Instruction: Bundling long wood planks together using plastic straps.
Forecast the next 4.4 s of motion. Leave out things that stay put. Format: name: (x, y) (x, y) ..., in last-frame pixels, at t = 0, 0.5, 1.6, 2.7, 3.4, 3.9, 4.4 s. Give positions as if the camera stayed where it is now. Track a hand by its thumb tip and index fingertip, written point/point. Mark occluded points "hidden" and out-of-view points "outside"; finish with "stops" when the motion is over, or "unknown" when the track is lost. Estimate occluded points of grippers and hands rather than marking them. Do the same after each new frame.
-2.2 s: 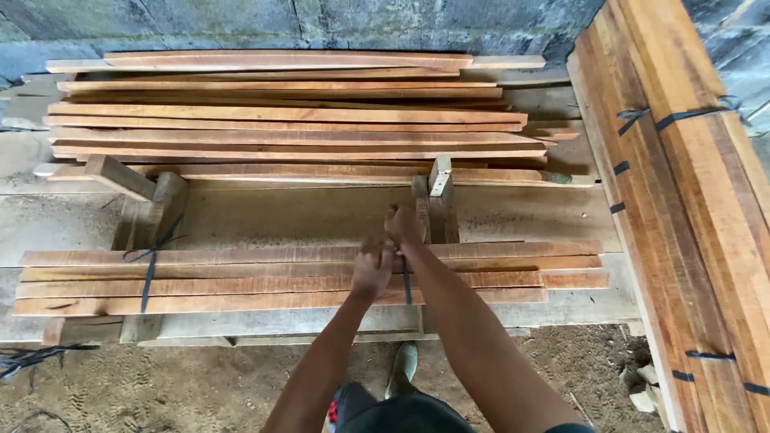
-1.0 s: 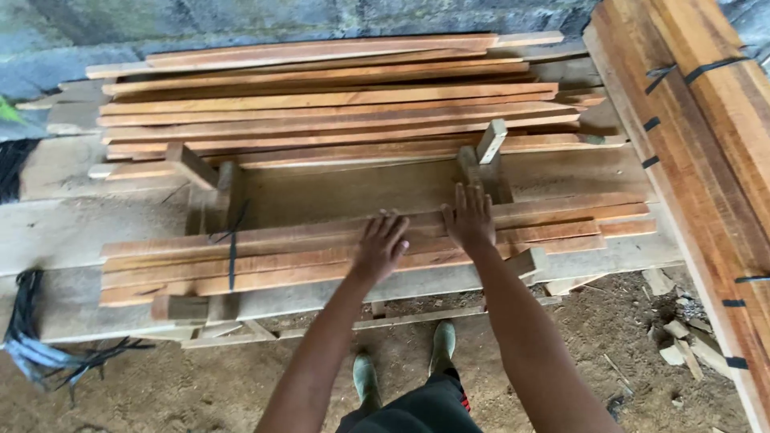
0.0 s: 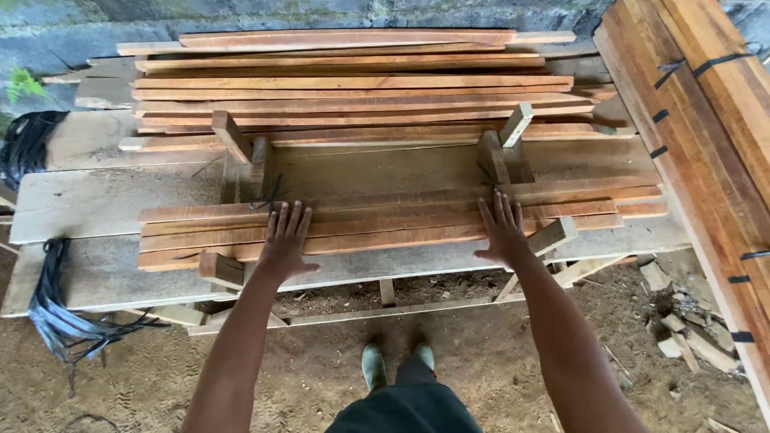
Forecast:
strapped bundle of wood planks: (397, 221) (395, 222) (392, 198) (395, 166) (395, 171) stops
left hand: (315, 270)/(308, 209) (297, 252)/(310, 210) (276, 227)/(298, 191) (347, 171)/(326, 155) (351, 183)/(323, 162) stops
right hand: (477, 256)/(480, 199) (485, 248)/(480, 198) (478, 183)/(493, 152) (422, 171)/(441, 154) (419, 178)/(444, 161) stops

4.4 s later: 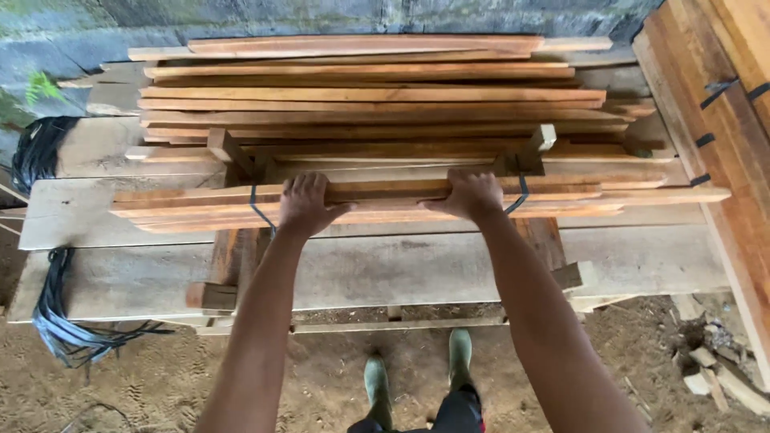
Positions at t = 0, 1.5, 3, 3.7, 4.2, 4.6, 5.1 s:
left hand: (349, 210)/(325, 188) (468, 211)/(449, 186) (468, 214)/(448, 185) (467, 212)/(449, 183) (459, 214)/(449, 180) (414, 209)/(409, 185) (320, 214)/(292, 187)
right hand: (428, 211)/(455, 188) (557, 209)/(565, 187) (560, 210)/(549, 181) (558, 209)/(559, 184) (525, 213)/(523, 180) (465, 210)/(475, 177) (433, 213)/(460, 183)

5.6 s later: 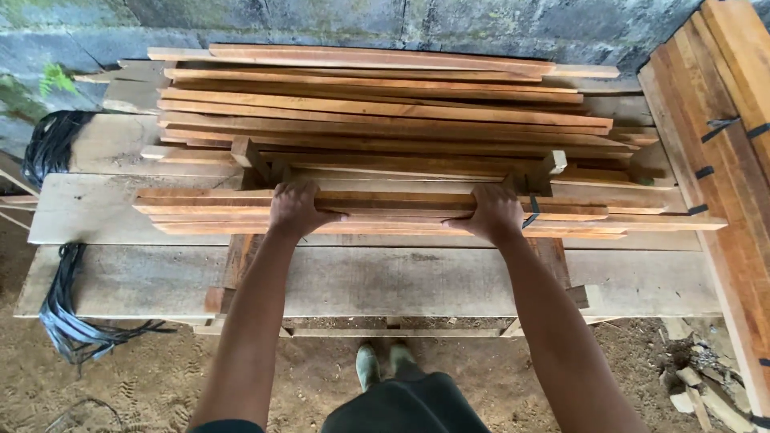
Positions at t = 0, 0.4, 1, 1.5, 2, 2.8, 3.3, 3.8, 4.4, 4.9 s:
strapped bundle of wood planks: (415, 214) (410, 213) (412, 209) (419, 215) (402, 215) (396, 215) (393, 220) (388, 220) (399, 218) (410, 217)
left hand: (344, 219)/(315, 193) (340, 221)/(307, 197) (341, 221)/(315, 186) (344, 223)/(333, 194) (247, 221)/(229, 191) (237, 217)/(216, 192) (141, 191)/(169, 191) (140, 188)/(167, 192) (182, 178)/(192, 182) (204, 182)/(204, 195)
right hand: (448, 223)/(475, 201) (444, 223)/(470, 201) (453, 223)/(472, 197) (355, 225)/(368, 196) (343, 222)/(360, 197) (348, 224)/(366, 197) (274, 232)/(305, 205) (250, 227)/(279, 197) (249, 222)/(280, 198) (298, 227)/(312, 202)

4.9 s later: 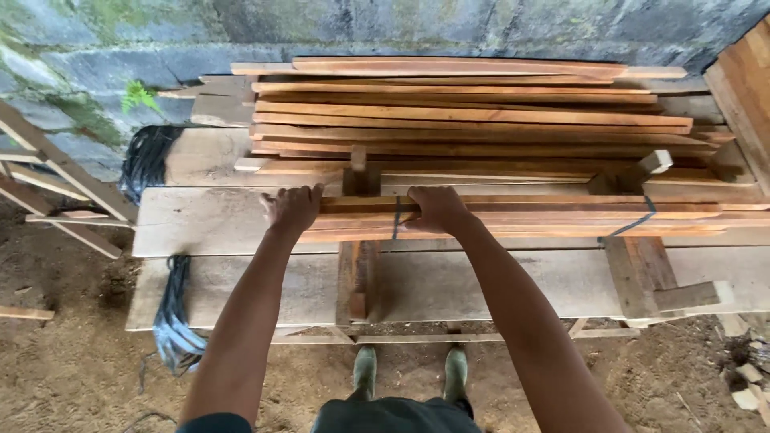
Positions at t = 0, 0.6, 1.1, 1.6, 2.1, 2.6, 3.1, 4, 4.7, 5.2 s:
strapped bundle of wood planks: (523, 216) (519, 218) (515, 218) (516, 216) (521, 219) (518, 226) (526, 238) (514, 228) (517, 228) (510, 227)
left hand: (318, 188)/(310, 200) (442, 208)/(425, 202) (458, 227)/(447, 198) (446, 228)/(436, 200) (452, 232)/(454, 194) (444, 237)/(435, 210) (453, 251)/(446, 217) (492, 233)/(491, 204) (460, 247)/(443, 206) (420, 255)/(445, 211)
right hand: (407, 229)/(416, 204) (486, 230)/(497, 207) (568, 228)/(577, 206) (565, 226)/(571, 201) (566, 229)/(569, 202) (564, 238)/(573, 214) (569, 243)/(574, 218) (503, 234)/(500, 208) (569, 236)/(585, 206) (575, 253)/(583, 208)

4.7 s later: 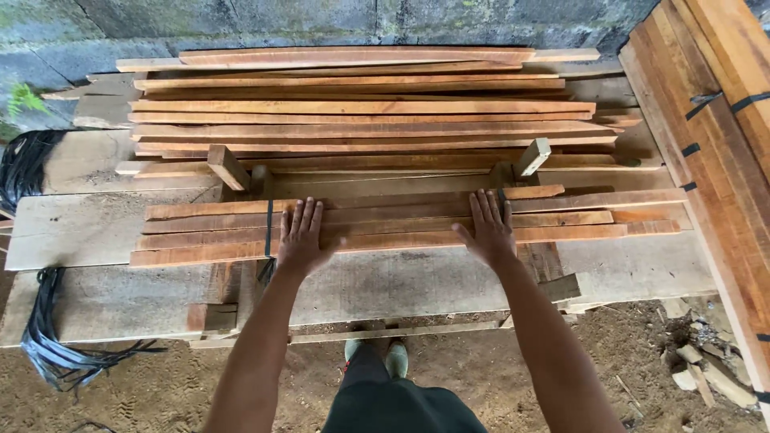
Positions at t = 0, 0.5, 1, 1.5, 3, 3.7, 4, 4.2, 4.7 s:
strapped bundle of wood planks: (399, 223) (398, 221) (397, 221) (398, 220) (400, 202) stops
left hand: (341, 244)/(321, 202) (311, 254)/(327, 207) (305, 253)/(331, 207) (305, 251)/(331, 207) (306, 207)/(311, 182) (371, 217)/(368, 183) (319, 211)/(309, 178) (322, 213)/(304, 185) (322, 215)/(305, 187)
right hand: (452, 228)/(472, 196) (470, 245)/(466, 198) (473, 243)/(466, 199) (473, 242)/(468, 198) (492, 207)/(490, 181) (396, 210)/(397, 183) (443, 208)/(450, 174) (451, 214)/(472, 184) (450, 214)/(470, 186)

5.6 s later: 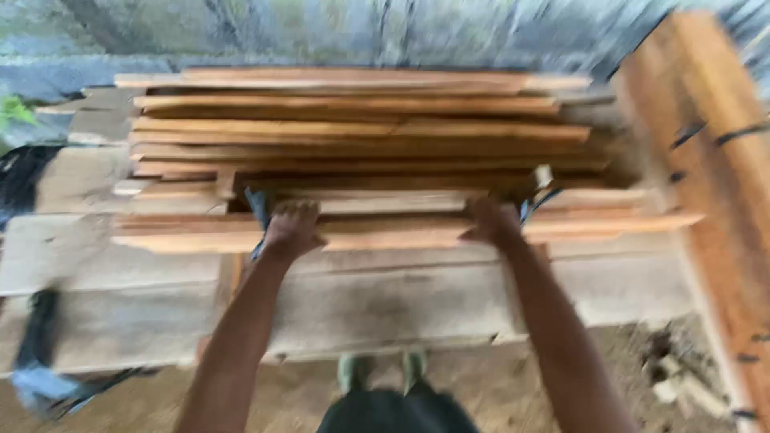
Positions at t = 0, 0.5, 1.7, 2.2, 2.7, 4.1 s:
left hand: (323, 243)/(316, 207) (320, 263)/(311, 231) (325, 239)/(316, 212) (327, 241)/(312, 215) (344, 251)/(329, 229) (336, 260)/(331, 266)
right hand: (463, 236)/(474, 206) (463, 255)/(469, 226) (445, 228)/(452, 199) (444, 231)/(456, 205) (442, 234)/(456, 207) (432, 208)/(452, 225)

